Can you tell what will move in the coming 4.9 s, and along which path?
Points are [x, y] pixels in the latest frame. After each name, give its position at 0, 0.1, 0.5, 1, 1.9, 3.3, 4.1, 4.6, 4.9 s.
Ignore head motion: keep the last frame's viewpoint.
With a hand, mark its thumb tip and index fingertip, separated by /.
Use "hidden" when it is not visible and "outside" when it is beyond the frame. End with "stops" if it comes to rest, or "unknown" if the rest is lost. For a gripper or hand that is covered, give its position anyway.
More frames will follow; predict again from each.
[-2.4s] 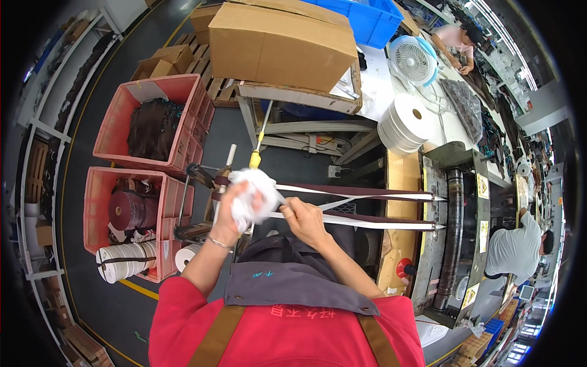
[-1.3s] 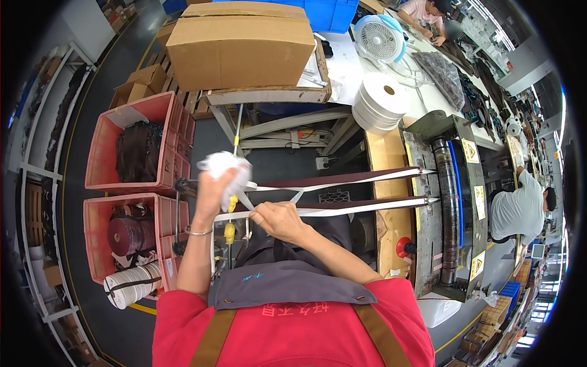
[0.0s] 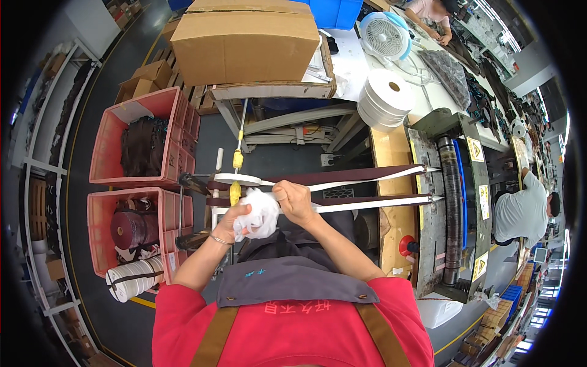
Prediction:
wad of white tape backing strips: [258, 214] [249, 204] [235, 168] [267, 224] [221, 169] [234, 177] [231, 204] [212, 165] [248, 187]
left hand: [246, 190]/[265, 196] [237, 187]/[254, 188] [218, 154]/[236, 150] [265, 186]/[279, 207] [200, 163]/[221, 152] [244, 181]/[242, 185] [217, 201]/[237, 193] [213, 161]/[215, 147] [253, 180]/[257, 185]
right hand: [274, 188]/[278, 191] [275, 192]/[276, 188] [271, 194]/[271, 183] [260, 201]/[272, 202] [267, 198]/[266, 185] [249, 216]/[256, 212] [257, 198]/[256, 188] [255, 202]/[258, 193] [253, 210]/[267, 211]

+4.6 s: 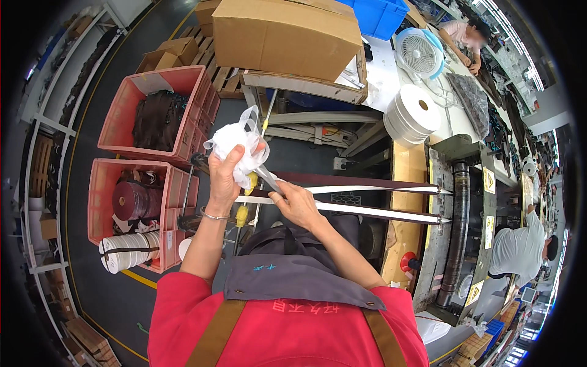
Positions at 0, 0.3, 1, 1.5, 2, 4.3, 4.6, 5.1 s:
wad of white tape backing strips: [238, 150] [268, 178] [269, 212] [271, 198] [242, 166] [273, 215] [261, 189] [256, 190]
left hand: [241, 146]/[244, 132] [275, 172]/[277, 178] [262, 172]/[283, 195] [264, 190]/[271, 180] [225, 169]/[230, 158] [264, 195]/[273, 185] [243, 181]/[258, 167] [238, 183]/[252, 165]
right hand: [273, 194]/[276, 186] [270, 202]/[284, 206] [266, 202]/[272, 188] [271, 181]/[278, 179] [276, 191]/[283, 169] [271, 183]/[282, 187] [293, 189]/[303, 170] [292, 183]/[292, 169]

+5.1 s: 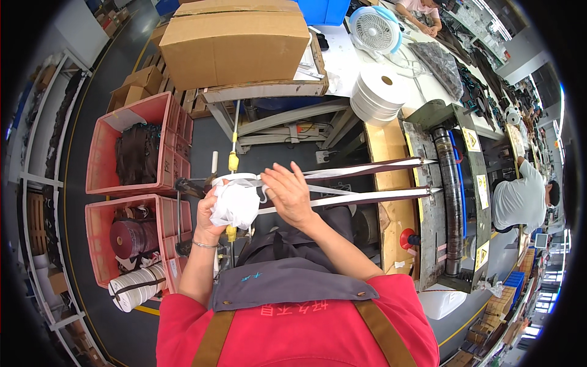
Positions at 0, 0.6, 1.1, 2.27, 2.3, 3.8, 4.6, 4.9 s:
wad of white tape backing strips: [236, 204] [246, 197] [238, 181] [218, 154] [224, 156] [237, 171] [253, 186] [247, 199]
left hand: [217, 201]/[226, 180] [231, 202]/[235, 179] [234, 183]/[228, 173] [209, 162]/[208, 149] [215, 160]/[211, 147] [230, 169]/[229, 157] [243, 188]/[250, 178] [233, 191]/[245, 178]
right hand: [268, 189]/[265, 176] [252, 195]/[248, 191] [250, 195]/[252, 203] [251, 195]/[263, 194] [250, 196]/[263, 194] [246, 210]/[258, 207] [251, 203]/[265, 203] [272, 187]/[277, 191]

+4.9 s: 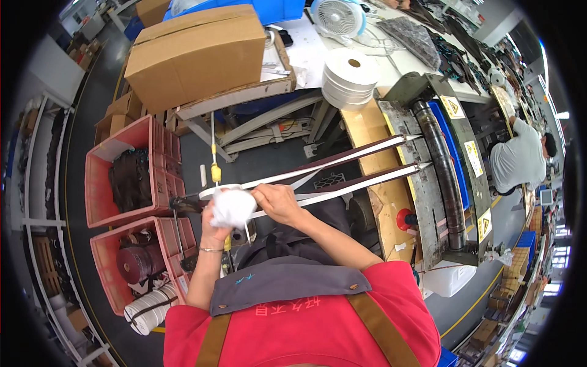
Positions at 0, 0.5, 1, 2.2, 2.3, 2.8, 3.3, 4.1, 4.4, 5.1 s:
wad of white tape backing strips: [233, 207] [264, 234] [233, 202] [231, 211] [248, 240] [226, 195] [216, 171] [204, 203] [195, 196] [181, 191]
left hand: [218, 202]/[228, 188] [253, 226]/[262, 214] [229, 203]/[232, 195] [239, 218]/[245, 206] [236, 230]/[248, 216] [229, 203]/[234, 194] [210, 172]/[206, 160] [187, 202]/[202, 185] [181, 194]/[195, 181] [171, 190]/[184, 178]
right hand: [253, 193]/[259, 195] [247, 203]/[254, 205] [231, 223]/[241, 218] [226, 222]/[236, 217] [232, 203]/[240, 202] [227, 208]/[241, 204] [231, 207]/[243, 206] [326, 196]/[329, 194] [362, 194]/[361, 188] [353, 192]/[348, 188]

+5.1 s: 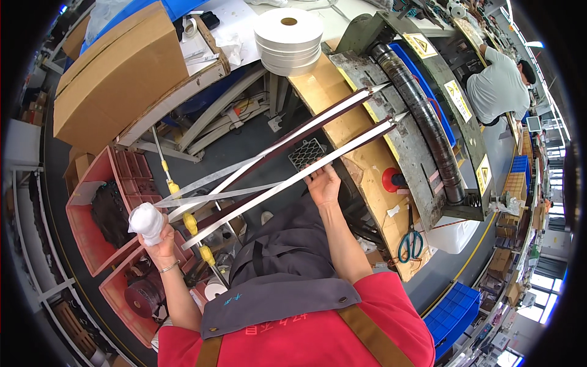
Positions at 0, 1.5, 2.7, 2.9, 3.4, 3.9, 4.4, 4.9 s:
wad of white tape backing strips: [147, 223] [148, 216] [143, 219] [147, 219] [163, 231] [211, 251] [195, 231] [179, 228]
left hand: [138, 226]/[145, 209] [136, 219]/[146, 204] [131, 221]/[141, 205] [132, 222]/[143, 206] [146, 247]/[151, 213] [200, 253]/[203, 231] [193, 232]/[186, 216] [174, 228]/[165, 216]
right hand: [327, 163]/[321, 160] [322, 140]/[316, 137] [297, 171]/[300, 149] [298, 174]/[310, 149] [204, 231]/[187, 190] [192, 225]/[203, 222] [194, 241]/[209, 233] [188, 242]/[205, 234]

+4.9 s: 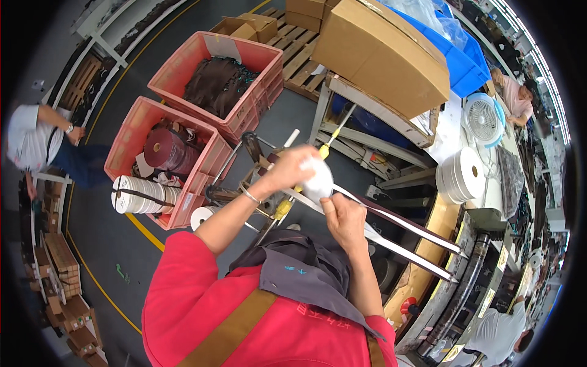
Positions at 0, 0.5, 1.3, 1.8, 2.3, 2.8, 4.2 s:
wad of white tape backing strips: [316, 179] [311, 173] [313, 162] [293, 162] [281, 125] [296, 132] [311, 138]
left hand: [314, 175]/[319, 160] [307, 166]/[311, 158] [306, 154]/[309, 143] [286, 153]/[299, 148] [264, 129]/[272, 118] [285, 131]/[282, 115] [295, 140]/[298, 123]
right hand: [323, 198]/[334, 208] [306, 199]/[314, 205] [313, 197]/[320, 196] [328, 191]/[331, 189] [315, 195]/[322, 190] [308, 205]/[315, 200] [316, 208]/[323, 212]

